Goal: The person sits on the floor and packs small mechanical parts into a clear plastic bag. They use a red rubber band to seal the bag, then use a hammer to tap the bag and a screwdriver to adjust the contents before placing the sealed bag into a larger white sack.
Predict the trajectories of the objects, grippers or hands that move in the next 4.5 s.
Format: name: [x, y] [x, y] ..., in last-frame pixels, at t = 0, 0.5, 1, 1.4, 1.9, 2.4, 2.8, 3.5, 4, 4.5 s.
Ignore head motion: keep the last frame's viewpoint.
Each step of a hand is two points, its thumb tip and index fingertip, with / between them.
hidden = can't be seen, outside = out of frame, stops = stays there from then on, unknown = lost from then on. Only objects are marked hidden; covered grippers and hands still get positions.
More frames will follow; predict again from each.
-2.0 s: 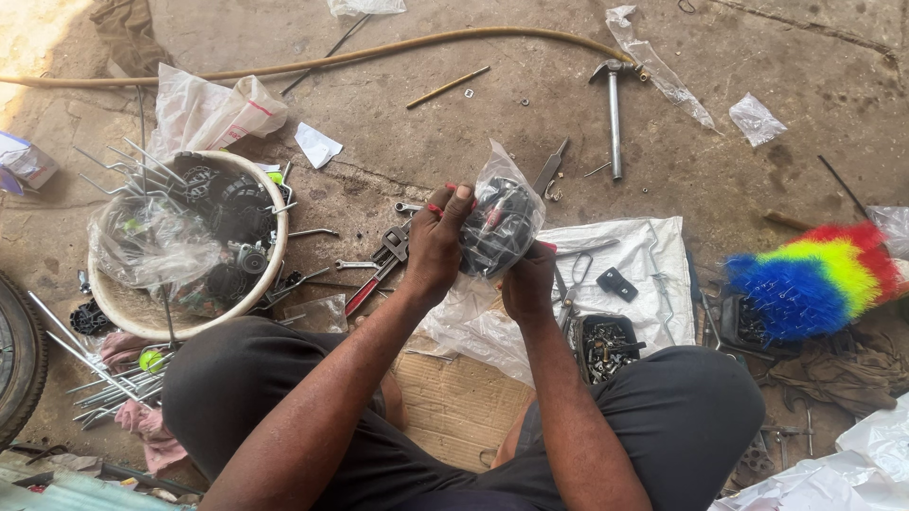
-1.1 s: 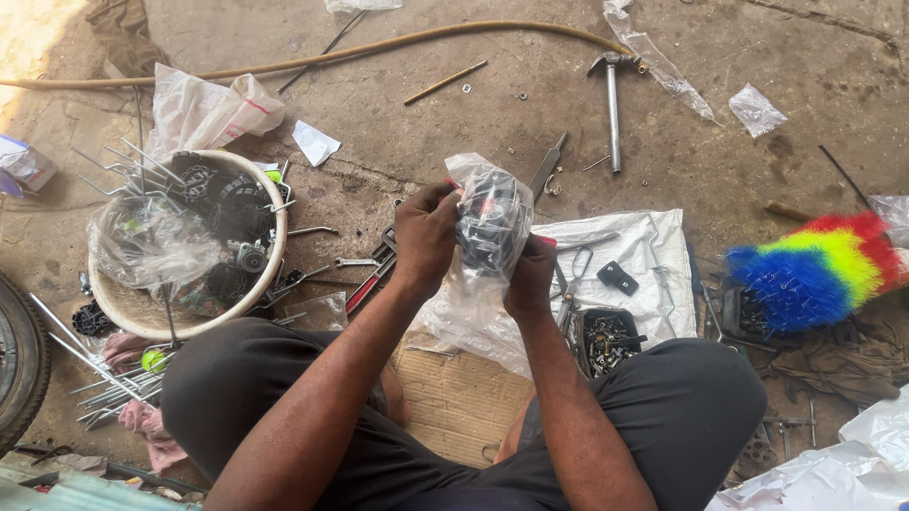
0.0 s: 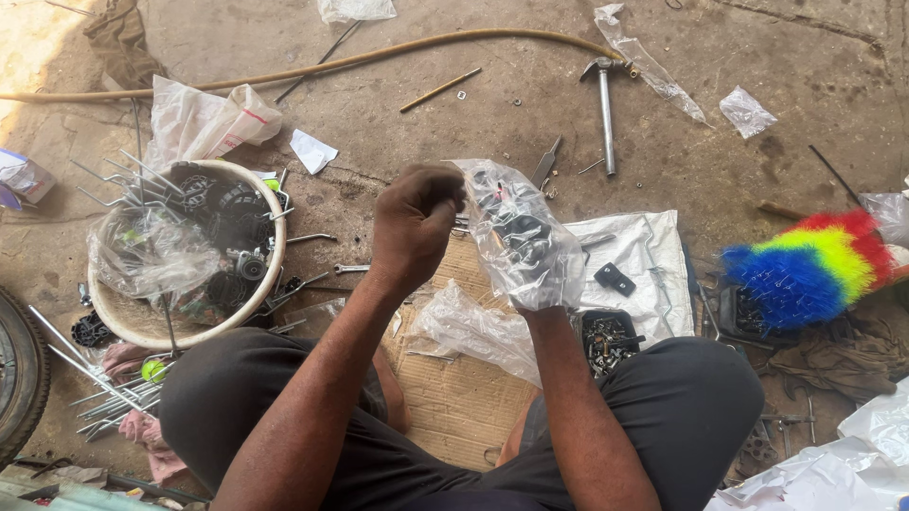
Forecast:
clear plastic bag of black and metal parts: [517, 234] [515, 242] [512, 239] [503, 238] [508, 235] [495, 231] [531, 216] [534, 217] [527, 210] [504, 211]
red twisted band: [468, 204] [470, 206] [476, 197] [456, 192] [463, 211] [437, 210] [468, 204] [466, 207] [468, 219] hidden
left hand: [449, 200]/[463, 192] [454, 186]/[462, 187] [464, 190]/[476, 187] [449, 205]/[459, 194] [461, 216]/[470, 204] [441, 215]/[446, 209] [471, 217]/[473, 216] [470, 217]/[473, 208] [478, 229]/[478, 221] [475, 223]/[478, 224]
right hand: [507, 248]/[512, 226] [507, 244]/[507, 224] [513, 245]/[509, 224] [512, 248]/[505, 231] [505, 250]/[504, 232] [514, 255]/[518, 241] [555, 242]/[554, 236] [557, 259]/[551, 256] [560, 252]/[561, 259] [534, 245]/[546, 254]

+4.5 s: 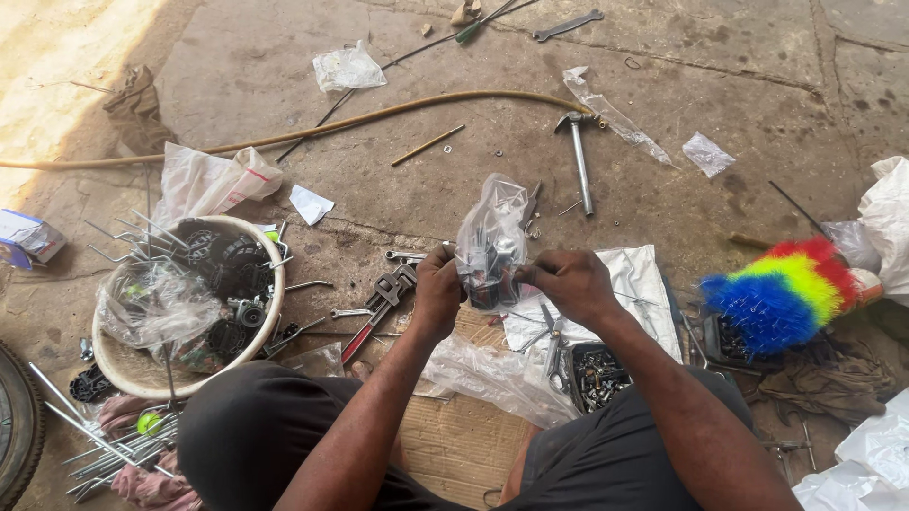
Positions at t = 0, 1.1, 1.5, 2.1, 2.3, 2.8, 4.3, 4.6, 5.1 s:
clear plastic bag of black and metal parts: [491, 246] [398, 183] [415, 192] [456, 303] [458, 329] [465, 332] [499, 276] [488, 278] [507, 276]
left hand: [466, 258]/[468, 258] [423, 222]/[372, 199] [437, 237]/[389, 216] [454, 327]/[430, 314] [429, 329]/[421, 324] [461, 310]/[464, 310] [489, 265]/[496, 270] [487, 261]/[490, 267] [502, 247]/[500, 239]
right hand: [520, 274]/[532, 282] [504, 257]/[521, 271] [469, 268]/[472, 249] [456, 327]/[464, 328] [470, 338]/[478, 336] [471, 328]/[471, 329] [495, 278]/[500, 260] [504, 274]/[503, 276] [573, 239]/[544, 252]

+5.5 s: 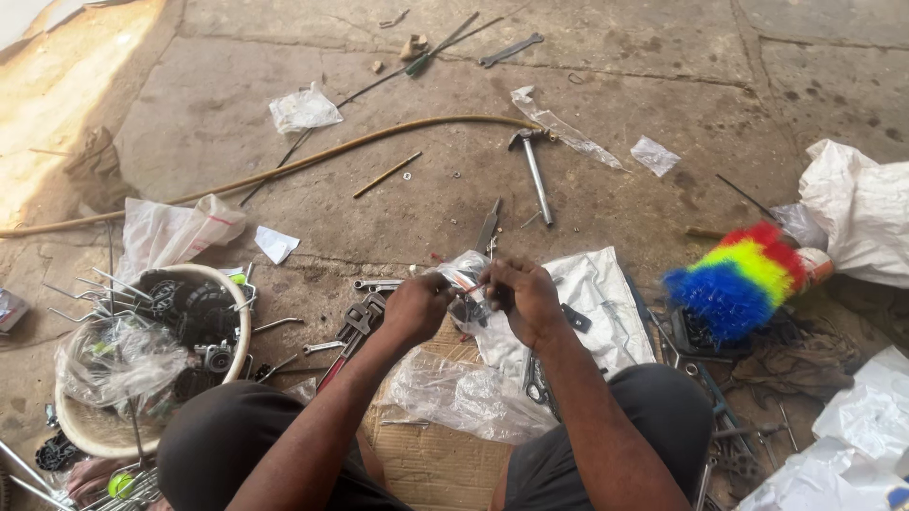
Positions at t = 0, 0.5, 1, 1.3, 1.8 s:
clear plastic bag of black and metal parts: [466, 288] [445, 304] [432, 311] [427, 322] [446, 322]
left hand: [452, 291]/[445, 294] [430, 264]/[434, 279] [397, 249]/[401, 267] [384, 241]/[385, 256] [436, 275]/[422, 283]
right hand: [500, 264]/[496, 273] [476, 260]/[470, 277] [460, 247]/[458, 269] [449, 264]/[451, 286] [452, 268]/[447, 283]

